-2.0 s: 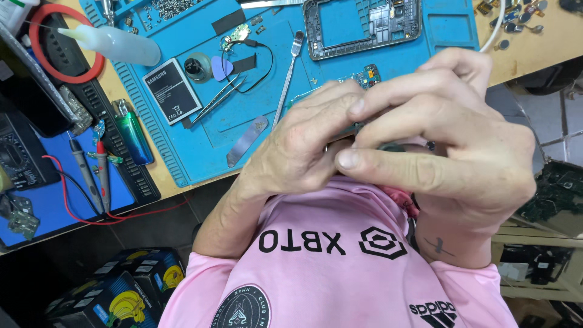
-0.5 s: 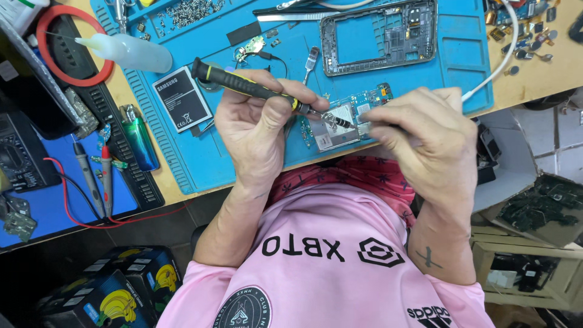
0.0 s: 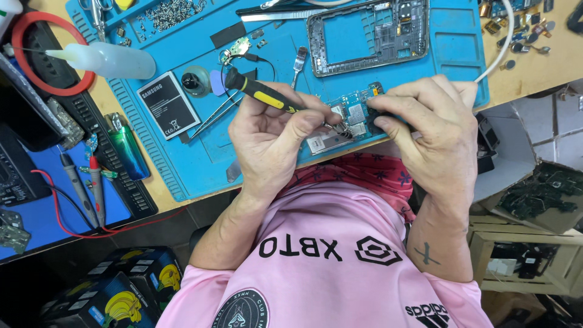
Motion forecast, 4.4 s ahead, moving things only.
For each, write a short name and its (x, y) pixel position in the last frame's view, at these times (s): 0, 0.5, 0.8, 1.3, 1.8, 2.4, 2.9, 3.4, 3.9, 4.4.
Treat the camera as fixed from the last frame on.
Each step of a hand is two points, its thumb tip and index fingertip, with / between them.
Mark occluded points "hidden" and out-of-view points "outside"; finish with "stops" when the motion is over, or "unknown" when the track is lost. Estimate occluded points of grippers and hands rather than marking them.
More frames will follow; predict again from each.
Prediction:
black and yellow screwdriver: (282, 103) (276, 105) (266, 104) (200, 132) (214, 155) (201, 156) stops
phone display chassis with white label: (339, 130) (340, 128) (336, 128) (334, 126) (328, 128) (324, 144) (317, 140) (305, 130) (308, 134) (306, 122)
blue-green phone motherboard: (355, 111) (358, 109) (357, 109) (351, 114) (346, 119) (335, 137) (332, 128) (322, 125) (322, 129) (322, 109)
left hand: (316, 114)/(300, 104) (302, 109)/(288, 99) (275, 109)/(271, 93) (204, 145)/(210, 124) (215, 158)/(204, 144) (305, 181)/(281, 137) (306, 153)/(301, 133) (288, 137)/(277, 141) (286, 145)/(287, 150) (279, 141)/(273, 144)
right hand: (370, 111)/(372, 101) (376, 113)/(372, 107) (353, 131)/(359, 131) (365, 124)/(380, 96) (339, 144)/(341, 98) (330, 127)/(325, 119) (331, 127)/(327, 111) (308, 123)/(324, 115) (310, 123)/(329, 120) (311, 117)/(331, 89)

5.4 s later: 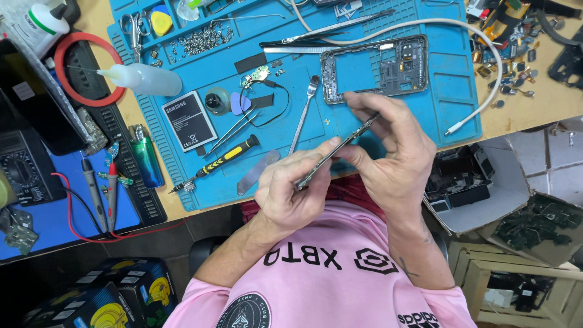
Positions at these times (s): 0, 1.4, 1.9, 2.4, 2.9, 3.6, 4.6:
phone display chassis with white label: (337, 151) (320, 137) (322, 133) (282, 121) (295, 129) (365, 173) (310, 175)
blue-green phone motherboard: (357, 133) (354, 138) (385, 143) (401, 135) (372, 131) stops
left hand: (330, 162)/(321, 160) (314, 151)/(303, 149) (303, 142)/(286, 135) (269, 141)/(247, 123) (282, 145)/(257, 121) (279, 186)/(270, 184) (243, 189)/(241, 183)
right hand: (339, 151)/(362, 98) (353, 138)/(354, 116) (391, 142)/(392, 136) (388, 118)/(389, 118) (349, 154)/(357, 110) (379, 156)/(391, 143) (308, 164)/(313, 140)

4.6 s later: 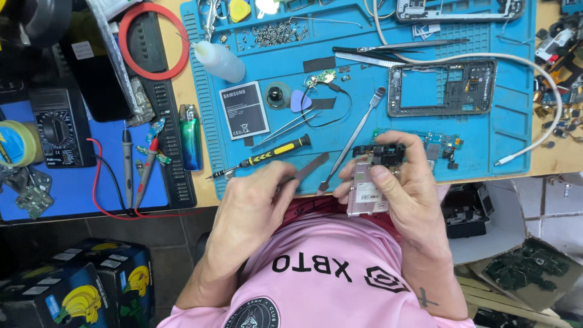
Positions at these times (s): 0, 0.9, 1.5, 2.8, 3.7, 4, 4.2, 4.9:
phone display chassis with white label: (373, 179) (359, 168) (365, 164) (358, 163) (360, 158) stops
translucent squeeze bottle with needle tip: (220, 62) (287, 63) (277, 147) (299, 163) (319, 178) (308, 181) (301, 177) (295, 171)
left hand: (295, 182)/(294, 176) (269, 76)/(274, 25) (298, 167)/(283, 126) (314, 170)/(305, 148) (310, 189)/(317, 173) (316, 194)/(307, 170) (315, 187)/(303, 167) (310, 185)/(296, 160)
right hand: (376, 167)/(378, 145) (359, 149)/(358, 102) (366, 148)/(358, 108) (358, 150)/(358, 107) (355, 154)/(362, 110) (362, 149)/(370, 105) (363, 150)/(369, 106) (365, 148)/(371, 101)

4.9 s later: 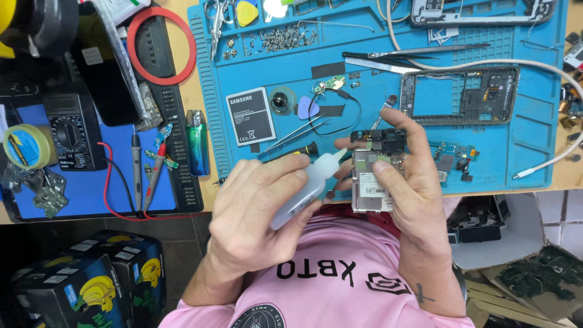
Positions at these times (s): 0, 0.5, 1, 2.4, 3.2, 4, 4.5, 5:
phone display chassis with white label: (375, 170) (373, 176) (374, 178) (373, 190) (373, 210) (376, 214) (371, 210) (375, 206)
flat metal pry blade: (305, 179) (305, 179) (305, 179) (308, 181) (319, 208) (316, 229) (312, 208) (328, 230)
translucent squeeze bottle with needle tip: (303, 190) (218, 98) (239, 71) stops
left hand: (319, 202)/(305, 176) (233, 117)/(199, 64) (249, 83)/(232, 54) (325, 184)/(321, 179) (342, 197)/(333, 198) (340, 216)/(328, 219) (338, 206)/(328, 207) (348, 216)/(346, 215)
right hand: (377, 162)/(384, 112) (372, 164)/(382, 114) (375, 166)/(384, 118) (371, 178)/(363, 159) (369, 200)/(362, 174) (383, 203)/(368, 170) (377, 207)/(365, 190) (374, 209)/(367, 185)

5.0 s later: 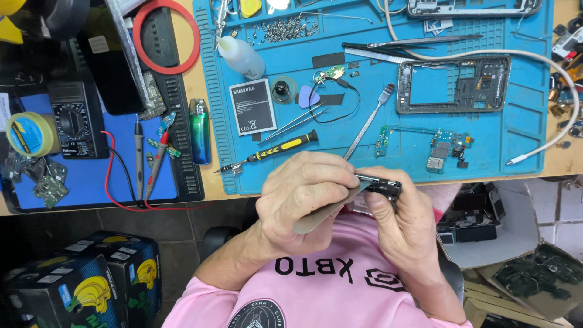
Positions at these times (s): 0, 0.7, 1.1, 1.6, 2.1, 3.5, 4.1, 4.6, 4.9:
phone display chassis with white label: (373, 192) (373, 192) (361, 199) (371, 200) (369, 205) (370, 196) (358, 154) (362, 152) (363, 151)
flat metal pry blade: (328, 209) (333, 208) (322, 205) (338, 150) (348, 157) (293, 196) (334, 209) (353, 189) (355, 194)
left hand: (348, 192)/(346, 192) (350, 184)/(346, 189) (336, 176)/(339, 186) (352, 165)/(356, 170) (357, 167)/(347, 175) (316, 200)/(310, 199) (361, 205)/(352, 201) (378, 185)/(370, 183) (380, 186)/(370, 187)
right hand: (372, 195)/(365, 173) (373, 194)/(365, 173) (364, 201)/(361, 182) (375, 198)/(368, 184) (371, 195)/(363, 189) (381, 184)/(381, 153) (379, 169)/(377, 146) (380, 186)/(389, 156) (372, 184)/(381, 149)

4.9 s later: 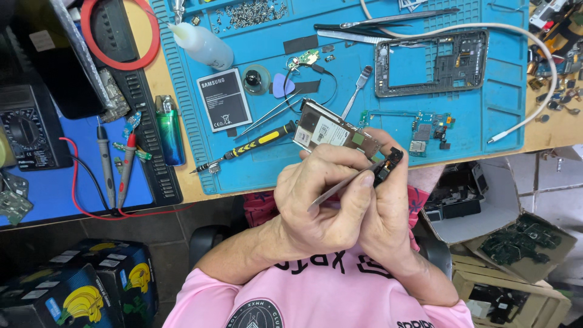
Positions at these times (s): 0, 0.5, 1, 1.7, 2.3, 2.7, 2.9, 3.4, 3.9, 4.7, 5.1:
phone display chassis with white label: (345, 138) (368, 173) (359, 220) (359, 224) (357, 223) (360, 227) (358, 226) (356, 222) (362, 224) (360, 221) (357, 220)
flat metal pry blade: (339, 187) (313, 198) (316, 211) (316, 230) (321, 171) (332, 239) (325, 198) (331, 156) (335, 212) (340, 175) (335, 144)
left hand: (364, 175)/(355, 176) (342, 185)/(346, 181) (337, 186)/(344, 189) (345, 199)/(345, 190) (341, 168)/(339, 175) (352, 209)/(353, 194) (340, 174)/(345, 180) (341, 159)/(343, 171) (354, 191)/(353, 185) (336, 164)/(347, 177) (347, 154)/(343, 166)
right hand: (357, 173)/(365, 135) (367, 183)/(361, 160) (374, 201)/(363, 177) (368, 201)/(353, 178) (368, 204)/(359, 179) (372, 207)/(359, 182) (367, 205)/(360, 177) (365, 204)/(355, 182) (373, 204)/(360, 182) (368, 199)/(359, 176) (368, 199)/(357, 183)

